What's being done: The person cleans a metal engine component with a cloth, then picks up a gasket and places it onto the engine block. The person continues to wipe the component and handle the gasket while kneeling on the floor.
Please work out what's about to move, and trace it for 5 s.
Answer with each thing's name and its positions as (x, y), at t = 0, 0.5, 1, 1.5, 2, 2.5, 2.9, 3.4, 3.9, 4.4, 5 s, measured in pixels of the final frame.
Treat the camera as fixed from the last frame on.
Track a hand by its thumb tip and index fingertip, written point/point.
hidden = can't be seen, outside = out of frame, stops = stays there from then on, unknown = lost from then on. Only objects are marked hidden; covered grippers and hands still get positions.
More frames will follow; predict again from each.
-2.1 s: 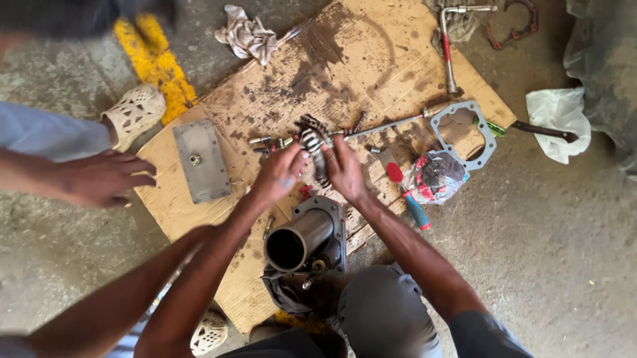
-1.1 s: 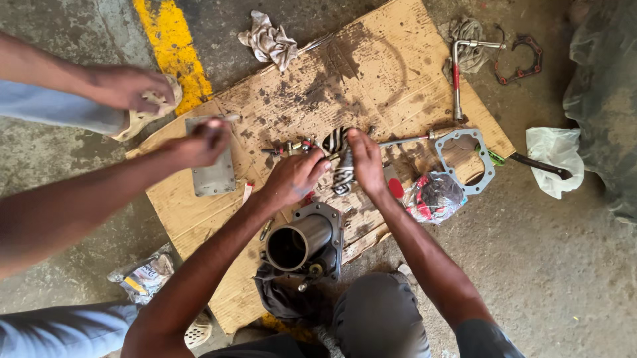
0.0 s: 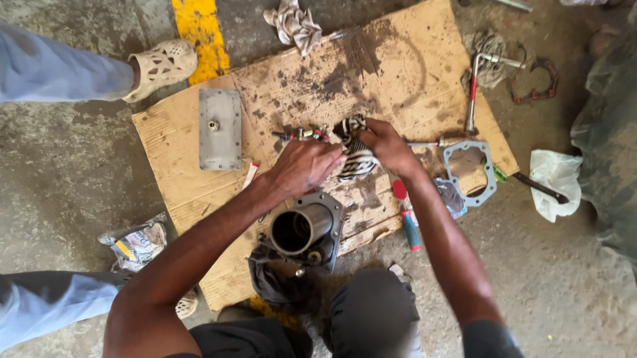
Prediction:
black-and-white striped cloth: (354, 149) (361, 134) (351, 126) (343, 149) (343, 143) (373, 125) (345, 150) (363, 159) (348, 114) (342, 144) (347, 140)
metal bolt with red head: (343, 151) (343, 146) (326, 128) (328, 140) (326, 133) (323, 124) (335, 130) (349, 144) (334, 133) (336, 140) hidden
left hand: (342, 159)/(337, 155) (340, 149)/(333, 163) (313, 133)/(312, 134) (324, 143)/(319, 145) (326, 152)/(325, 144) (314, 133)/(307, 129) (327, 135)/(328, 138) (344, 152)/(334, 147) (325, 134)/(327, 145) (333, 142)/(327, 150) (331, 149)/(325, 151)
right hand: (360, 131)/(353, 133) (360, 133)/(359, 125) (358, 121)/(357, 124) (345, 124)/(338, 127) (360, 127)/(350, 116) (393, 108)/(391, 115) (350, 136)/(342, 127) (357, 123)/(360, 128) (355, 134)/(349, 125) (373, 113)/(362, 116) (368, 123)/(360, 123)

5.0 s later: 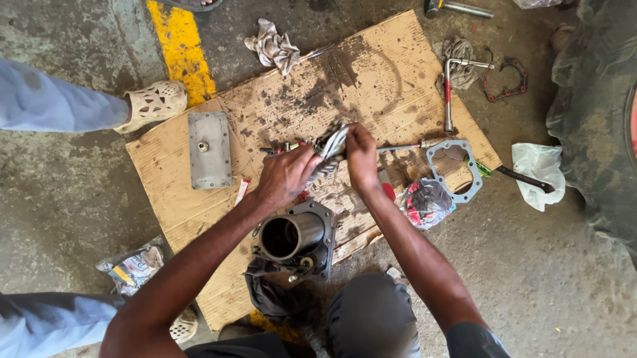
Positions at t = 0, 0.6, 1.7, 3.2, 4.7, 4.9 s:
black-and-white striped cloth: (330, 149) (330, 160) (338, 155) (332, 154) (298, 148) (290, 159)
metal bolt with red head: hidden hidden (323, 166) (300, 155) hidden hidden
left hand: (315, 157)/(310, 161) (314, 167)/(309, 160) (307, 170)/(310, 161) (290, 129)/(304, 127) (311, 157)/(308, 152) (300, 148)/(300, 141)
right hand: (349, 131)/(342, 132) (344, 128)/(336, 131) (338, 137)/(331, 136) (342, 131)/(331, 135) (291, 146)/(292, 141) (285, 138)/(289, 136)

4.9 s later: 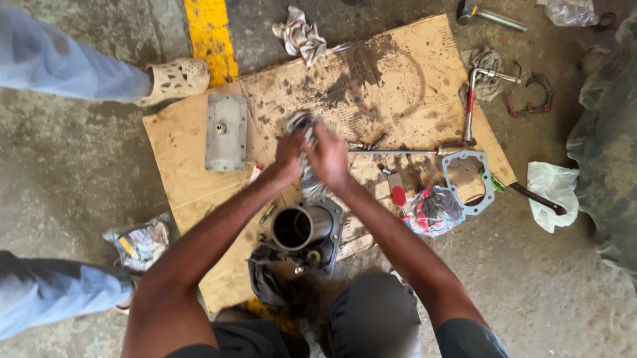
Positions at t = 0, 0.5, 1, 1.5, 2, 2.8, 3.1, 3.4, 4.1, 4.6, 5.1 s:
black-and-white striped cloth: (307, 151) (324, 140) (353, 165) (366, 172) (364, 169) (342, 142) (356, 128) (360, 149) (349, 160) (367, 141) (352, 142)
brass-coloured bolt with red head: hidden hidden (302, 144) (302, 144) (302, 147) (334, 139) (352, 135) (357, 137) (347, 131) (355, 130) (354, 131)
left hand: (316, 141)/(317, 135) (322, 150)/(317, 143) (280, 120)/(277, 117) (273, 125)/(273, 116) (310, 162)/(295, 160) (343, 147)/(336, 151) (345, 127)/(347, 149) (348, 146)/(347, 138) (341, 137)/(343, 132) (337, 134)/(336, 138) (339, 138)/(340, 138)
right hand: (304, 129)/(308, 128) (319, 123)/(324, 107) (363, 143)/(362, 146) (377, 156)/(376, 158) (377, 161)/(375, 161) (355, 119)/(353, 125) (377, 114)/(368, 119) (371, 118)/(361, 120) (355, 131)/(348, 134) (389, 108)/(376, 110) (367, 121)/(360, 127)

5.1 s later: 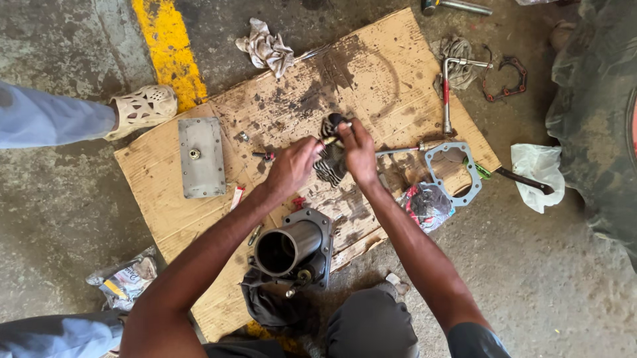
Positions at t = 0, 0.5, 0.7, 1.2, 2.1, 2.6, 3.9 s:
black-and-white striped cloth: (331, 149) (332, 139) (331, 146) (354, 119) (329, 158) (324, 124) (332, 160)
left hand: (318, 147)/(318, 147) (322, 141)/(318, 145) (322, 140)/(321, 152) (314, 134)/(315, 151) (316, 152)/(316, 146) (312, 149)/(314, 143) (319, 162)/(321, 157)
right hand: (343, 126)/(337, 132) (343, 132)/(340, 125) (345, 134)/(342, 120) (363, 126)/(352, 116) (333, 147)/(330, 153) (330, 145)/(318, 141) (342, 140)/(344, 135)

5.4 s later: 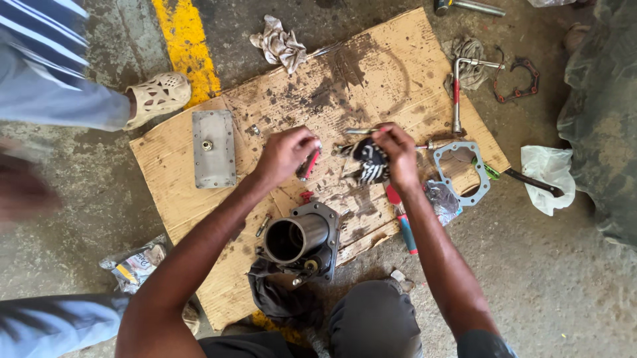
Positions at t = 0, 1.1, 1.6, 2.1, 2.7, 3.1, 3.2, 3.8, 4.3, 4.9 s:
black-and-white striped cloth: (368, 161) (349, 174) (344, 178) (352, 179) (376, 175) (363, 180) (360, 173) (350, 168) (345, 150) (342, 131)
brass-coloured bolt with red head: (360, 131) (340, 145) (335, 150) (298, 151) (256, 153) stops
brass-coloured bolt: hidden hidden hidden (306, 147) (306, 147) (307, 152) (317, 154) (339, 151) hidden hidden
left hand: (318, 144)/(317, 143) (320, 146)/(327, 144) (316, 148)/(322, 149) (293, 154)/(293, 143) (291, 161)/(293, 153) (312, 160)/(309, 156) (318, 160)/(317, 158) (331, 161)/(339, 150) (332, 152)/(336, 144) (333, 140)/(332, 139)
right hand: (379, 135)/(374, 138) (353, 149)/(351, 151) (347, 154)/(348, 162) (347, 152)/(344, 150) (389, 159)/(375, 155) (375, 165)/(369, 162) (372, 158)/(367, 156) (351, 140)/(343, 147) (349, 137)/(344, 131) (351, 115)/(355, 102)

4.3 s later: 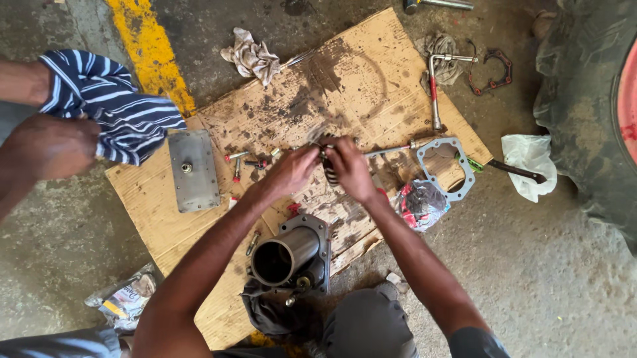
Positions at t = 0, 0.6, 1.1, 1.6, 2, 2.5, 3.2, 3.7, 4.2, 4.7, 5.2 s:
black-and-white striped cloth: (327, 159) (323, 140) (324, 143) (326, 161) (350, 140) (333, 155) (359, 163) (353, 154) (366, 186) (452, 200) (454, 219)
brass-coloured bolt: hidden hidden (310, 146) (321, 150) (333, 146) (319, 153) (282, 173) (268, 176) (254, 179) stops
dark metal bolt: (326, 156) (326, 156) (326, 156) (326, 156) (326, 156) (326, 156) (326, 156) (326, 156) (352, 163) (404, 189) (416, 202)
left hand: (316, 160)/(319, 152) (315, 149)/(315, 147) (313, 152)/(320, 155) (314, 138)/(319, 146) (316, 143)/(327, 142) (309, 143)/(313, 145) (283, 167)/(281, 167) (267, 166)/(266, 160) (360, 165)/(357, 155) (404, 181)/(408, 184) (424, 204)/(428, 207)
right hand: (330, 146)/(324, 141) (329, 124)/(333, 110) (326, 136)/(328, 129) (321, 155)/(316, 148) (363, 119)/(364, 112) (337, 140)/(335, 139) (360, 142)/(359, 143) (353, 148)/(342, 140) (361, 173)/(363, 166) (464, 204)/(463, 192) (478, 218)/(466, 208)

